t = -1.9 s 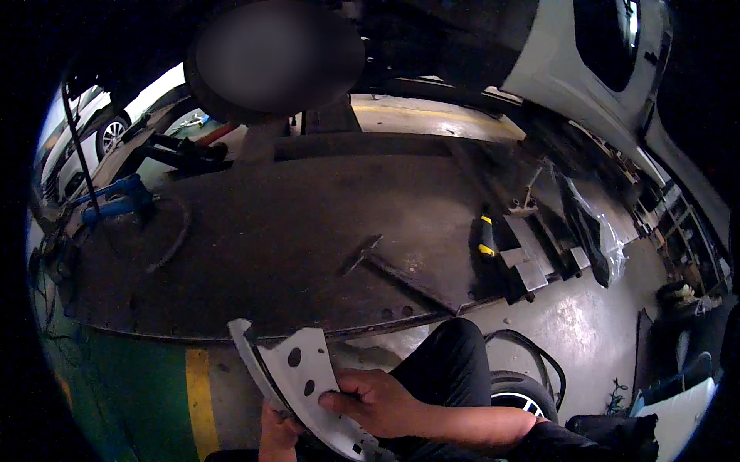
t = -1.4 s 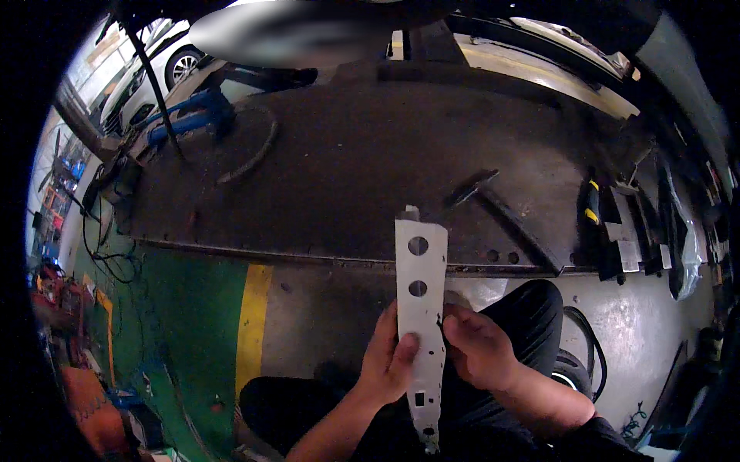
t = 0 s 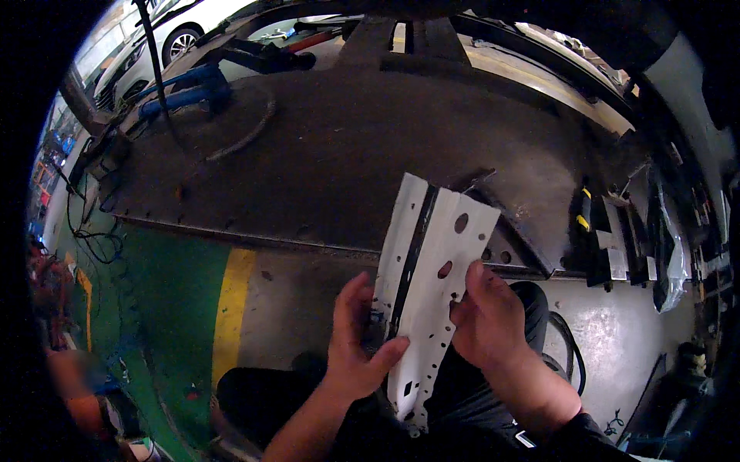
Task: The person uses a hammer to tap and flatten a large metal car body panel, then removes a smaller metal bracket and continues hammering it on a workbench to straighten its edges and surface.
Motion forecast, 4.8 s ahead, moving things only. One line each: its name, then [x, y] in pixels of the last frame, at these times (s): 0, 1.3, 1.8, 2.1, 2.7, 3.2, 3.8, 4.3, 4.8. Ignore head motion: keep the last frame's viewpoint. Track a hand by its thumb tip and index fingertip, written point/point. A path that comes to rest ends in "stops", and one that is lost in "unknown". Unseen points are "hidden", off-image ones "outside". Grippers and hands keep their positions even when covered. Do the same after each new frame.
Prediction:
white perforated metal bracket: [425, 295] [422, 254] [419, 252] [415, 252] [407, 243] [410, 246] [415, 250] [423, 259] [415, 260]
dark body hammer: [509, 219] [493, 207] [563, 179] [509, 240] [433, 258] [445, 262] [424, 267] [448, 260] [422, 253]
left hand: [408, 341]/[366, 280] [394, 263]/[392, 257] [397, 265]/[395, 256] [396, 268]/[392, 255] [402, 265]/[396, 257] stops
right hand: [473, 266]/[447, 266] [498, 221]/[510, 210] [565, 142]/[574, 126] [510, 262]/[506, 236] [451, 286]/[441, 252] [447, 288]/[427, 248] [453, 296]/[438, 262] [453, 297]/[439, 266] [441, 290]/[408, 238]

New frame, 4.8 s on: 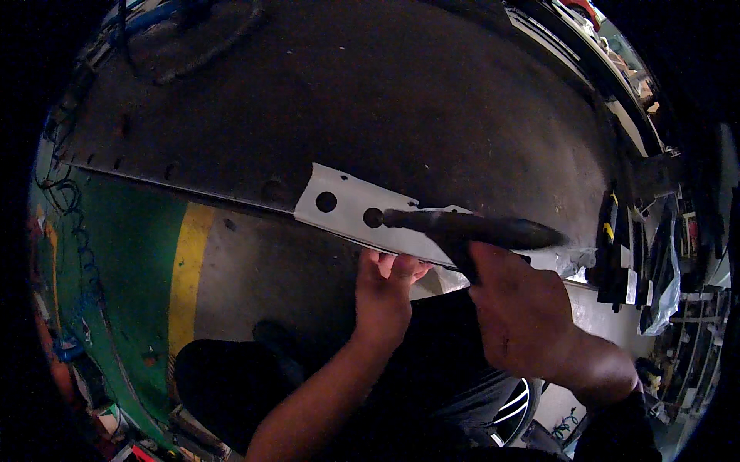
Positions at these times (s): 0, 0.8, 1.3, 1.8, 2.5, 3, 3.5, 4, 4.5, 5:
white perforated metal bracket: [425, 240] [428, 245] [431, 232] [436, 218] [415, 239] [443, 226] [393, 229] [441, 215] [439, 234] [431, 236]
dark body hammer: [465, 254] [451, 246] [464, 225] [374, 209] [411, 222] [393, 220] [373, 184] [330, 180] [538, 230] [461, 232]
right hand: [472, 302]/[445, 225] [481, 302]/[455, 224] [447, 285]/[426, 192] [429, 270]/[402, 194] [452, 287]/[434, 197] [435, 281]/[419, 205] [388, 272]/[383, 164] [381, 266]/[358, 166] [505, 278]/[525, 183] [459, 288]/[454, 222]

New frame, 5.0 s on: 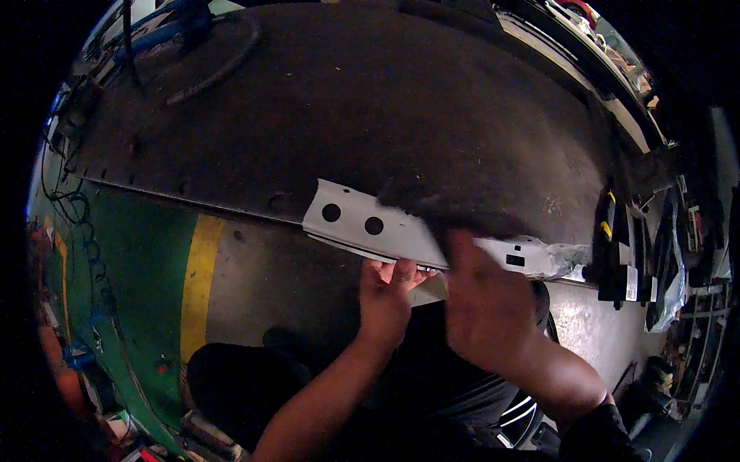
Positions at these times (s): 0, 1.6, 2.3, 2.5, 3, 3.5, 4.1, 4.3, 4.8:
white perforated metal bracket: [425, 243] [434, 244] [424, 246] [425, 247] [427, 244] [428, 242] [402, 304] [390, 336] [363, 393]
dark body hammer: [445, 237] [537, 282] [558, 294] [578, 284] [552, 299] [520, 302] [621, 437] outside outside
left hand: [406, 259]/[402, 248] [401, 254]/[405, 247] [397, 267]/[391, 239] [409, 269]/[393, 242] [412, 262]/[395, 236] [411, 259]/[398, 234] [359, 316]/[379, 267] [329, 355]/[353, 296] [377, 445]/[288, 353]
right hand: [446, 289]/[438, 228] [531, 301]/[551, 259] [547, 314]/[574, 271] [566, 304]/[592, 268] [547, 320]/[568, 277] [515, 328]/[535, 282] outside unknown

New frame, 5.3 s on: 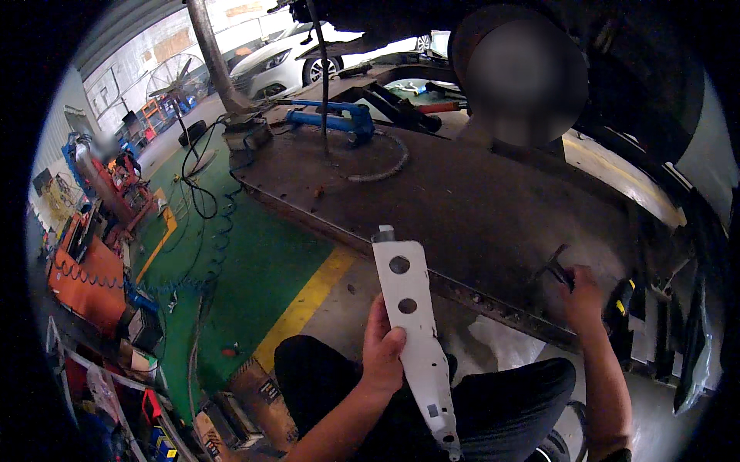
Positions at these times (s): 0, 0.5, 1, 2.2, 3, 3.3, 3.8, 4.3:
white perforated metal bracket: [419, 341] [422, 339] [405, 336] [481, 306] [468, 287] [472, 298] [473, 294] [471, 286]
dark body hammer: [565, 278] [551, 272] [556, 282] [556, 282] [556, 282] [556, 282] [584, 269] [493, 319]
left hand: [399, 332]/[395, 295] [410, 330]/[406, 293] [377, 318]/[439, 296] [416, 317]/[436, 308] [453, 292]/[447, 292] [453, 295]/[447, 291] [453, 291]/[447, 288] [458, 290]/[456, 290]
right hand: [564, 287]/[570, 273] [551, 281]/[556, 267] [462, 392]/[465, 372] [532, 344]/[555, 330] [509, 318]/[531, 312] [561, 285]/[571, 277] [588, 284]/[595, 283] [502, 353]/[502, 318]

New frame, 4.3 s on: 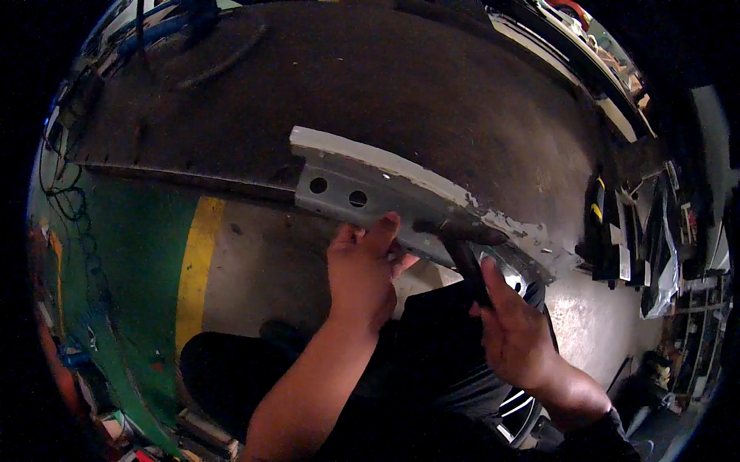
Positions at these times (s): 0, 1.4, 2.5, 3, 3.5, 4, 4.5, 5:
white perforated metal bracket: [414, 208] [420, 205] [429, 208] [425, 205] [429, 207] [430, 206] [434, 208] [399, 238]
dark body hammer: [468, 263] [465, 251] [475, 252] [470, 250] [478, 254] [478, 256] [482, 256] [570, 315]
left hand: [395, 219]/[389, 216] [395, 212]/[390, 214] [388, 209]/[388, 215] [387, 209]/[387, 213] [391, 207]/[384, 211] [388, 207]/[381, 211] [389, 209]/[383, 211] [361, 242]/[354, 238]
right hand: [490, 313]/[486, 264] [480, 304]/[474, 258] [487, 309]/[487, 267] [486, 309]/[487, 253] [486, 307]/[483, 259] [492, 317]/[491, 270] [491, 308]/[498, 265] [550, 357]/[546, 329]

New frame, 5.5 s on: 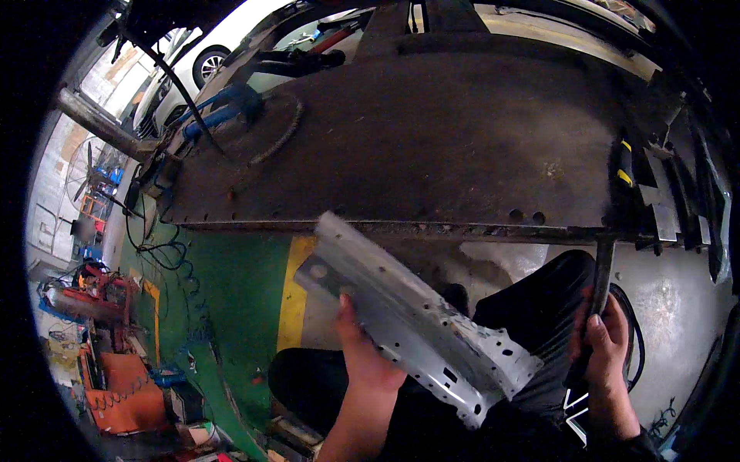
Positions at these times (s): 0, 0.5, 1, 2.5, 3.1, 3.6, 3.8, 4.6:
white perforated metal bracket: [410, 323] [425, 296] [339, 398] [419, 269] [406, 278] [419, 260] [440, 305] [482, 333]
dark body hammer: [601, 283] [569, 312] [528, 385] [578, 285] [594, 214] [598, 272] [627, 248] [585, 273]
left hand: [344, 298]/[377, 274] [358, 285]/[394, 255] [315, 361]/[333, 368] [395, 299]/[384, 274] [346, 302]/[370, 270] [383, 272]/[375, 295] [428, 309]/[398, 307] [476, 313]/[466, 268]
right hand: [595, 318]/[587, 293] [548, 369]/[554, 332] [498, 440]/[504, 392] [550, 341]/[565, 305] [570, 255]/[580, 233] [557, 322]/[577, 287] [573, 305]/[604, 259] [546, 323]/[554, 294]

